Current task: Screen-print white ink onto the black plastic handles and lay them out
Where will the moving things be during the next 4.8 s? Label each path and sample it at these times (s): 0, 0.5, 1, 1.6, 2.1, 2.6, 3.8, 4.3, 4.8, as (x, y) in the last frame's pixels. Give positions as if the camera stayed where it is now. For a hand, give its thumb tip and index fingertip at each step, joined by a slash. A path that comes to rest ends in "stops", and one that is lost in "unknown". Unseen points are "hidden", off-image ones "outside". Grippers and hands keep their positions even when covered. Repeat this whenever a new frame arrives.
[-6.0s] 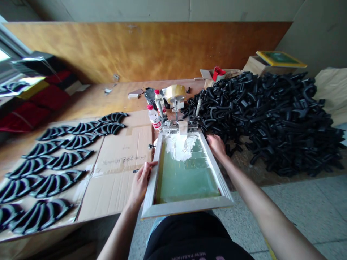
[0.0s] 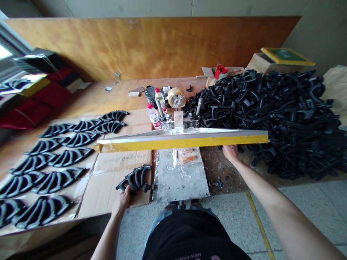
aluminium screen printing frame: (182, 139) (182, 137) (183, 170) (184, 168) (184, 167) (185, 143) (206, 130) stops
small wooden squeegee: (178, 119) (178, 119) (178, 119) (182, 154) (184, 153) (180, 119) stops
bunch of nested black handles: (137, 177) (137, 177) (137, 177) (137, 177) (137, 177) hidden (111, 177) (107, 176) (107, 172)
left hand: (132, 185)/(130, 195) (135, 142)/(142, 145) (148, 162)/(154, 159) (159, 169)/(157, 163) (158, 169)/(156, 163) (137, 140)/(146, 136) unknown
right hand: (222, 146)/(219, 143) (181, 158)/(181, 155) (205, 139)/(205, 134) (183, 154)/(183, 155) (182, 157)/(180, 155) (202, 133)/(202, 135) (129, 178)/(133, 173) (136, 173)/(136, 174) (129, 174)/(133, 170)

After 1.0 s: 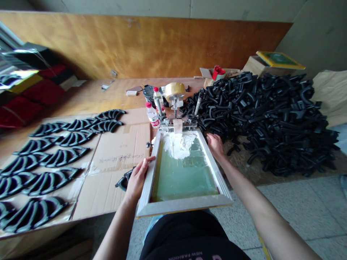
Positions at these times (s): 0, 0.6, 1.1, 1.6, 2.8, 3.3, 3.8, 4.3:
aluminium screen printing frame: (182, 169) (182, 167) (182, 166) (184, 142) (188, 130) stops
small wooden squeegee: (178, 126) (181, 152) (183, 152) (179, 119) stops
bunch of nested black handles: (126, 179) (126, 179) (126, 179) hidden (105, 177) (98, 176) (97, 172) (96, 173)
left hand: (148, 161)/(154, 158) (158, 168)/(156, 162) (158, 167)/(155, 162) (137, 138)/(146, 134) unknown
right hand: (204, 138)/(204, 133) (182, 153)/(182, 154) (181, 155)/(179, 154) (200, 132)/(201, 134) (127, 177)/(131, 172) (135, 172)/(134, 174) (127, 173)/(131, 170) (131, 174)/(131, 172)

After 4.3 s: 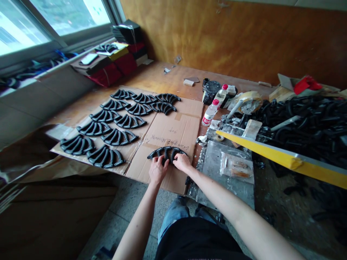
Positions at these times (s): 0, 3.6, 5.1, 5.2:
bunch of nested black handles: (167, 153) (157, 118) stops
left hand: (167, 159)/(164, 156) (271, 137)/(266, 135) (215, 183)/(211, 179) (212, 182)/(208, 177)
right hand: (175, 161)/(174, 159) (283, 137)/(282, 135) (231, 163)/(229, 160) (231, 161)/(228, 158)

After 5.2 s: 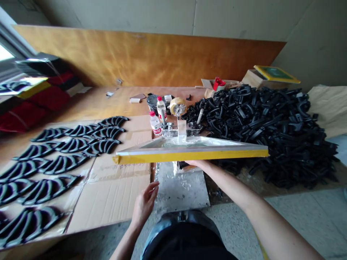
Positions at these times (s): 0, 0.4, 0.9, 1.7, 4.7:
aluminium screen printing frame: (187, 148) (187, 148) (185, 172) (185, 177) hidden
small wooden squeegee: (182, 128) (182, 128) (182, 128) (182, 162) (182, 138)
black plastic handle: (184, 165) hidden hidden hidden (134, 189)
left hand: (159, 187)/(160, 184) (158, 166)/(159, 162) (148, 161)/(155, 162) (162, 177)/(158, 170) unknown
right hand: (178, 160)/(176, 158) (177, 168)/(173, 161) (208, 150)/(204, 144) (186, 164)/(183, 164) (198, 141)/(199, 132)

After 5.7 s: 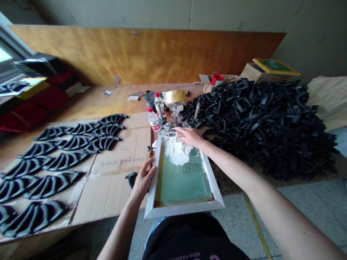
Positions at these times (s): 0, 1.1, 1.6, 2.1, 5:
aluminium screen printing frame: (182, 172) (180, 138) (180, 138) (182, 170) (181, 138)
small wooden squeegee: (179, 136) (183, 125) stops
left hand: (157, 166)/(155, 160) (125, 186)/(126, 198) (135, 147)/(139, 149) (148, 162)/(154, 162) (135, 133)/(148, 141)
right hand: (181, 139)/(177, 131) (210, 157)/(203, 156) (190, 159)/(187, 157) (203, 140)/(200, 135) (178, 162)/(178, 156)

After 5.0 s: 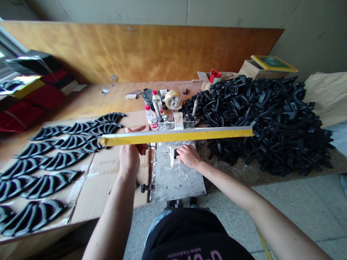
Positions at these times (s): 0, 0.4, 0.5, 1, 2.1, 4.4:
aluminium screen printing frame: (178, 135) (180, 166) (181, 168) (181, 167) (178, 139) (180, 164)
small wooden squeegee: (178, 120) (178, 120) (178, 120) (178, 153) (176, 122) (176, 122)
left hand: (131, 130)/(144, 138) (143, 159)/(151, 158) (153, 168)/(153, 163) (158, 170)/(155, 165) (149, 141)/(155, 140) (140, 156)/(150, 156)
right hand: (176, 159)/(176, 154) (201, 139)/(200, 136) (201, 133)/(202, 127) (183, 156)/(181, 157) (187, 155)/(185, 153) unknown

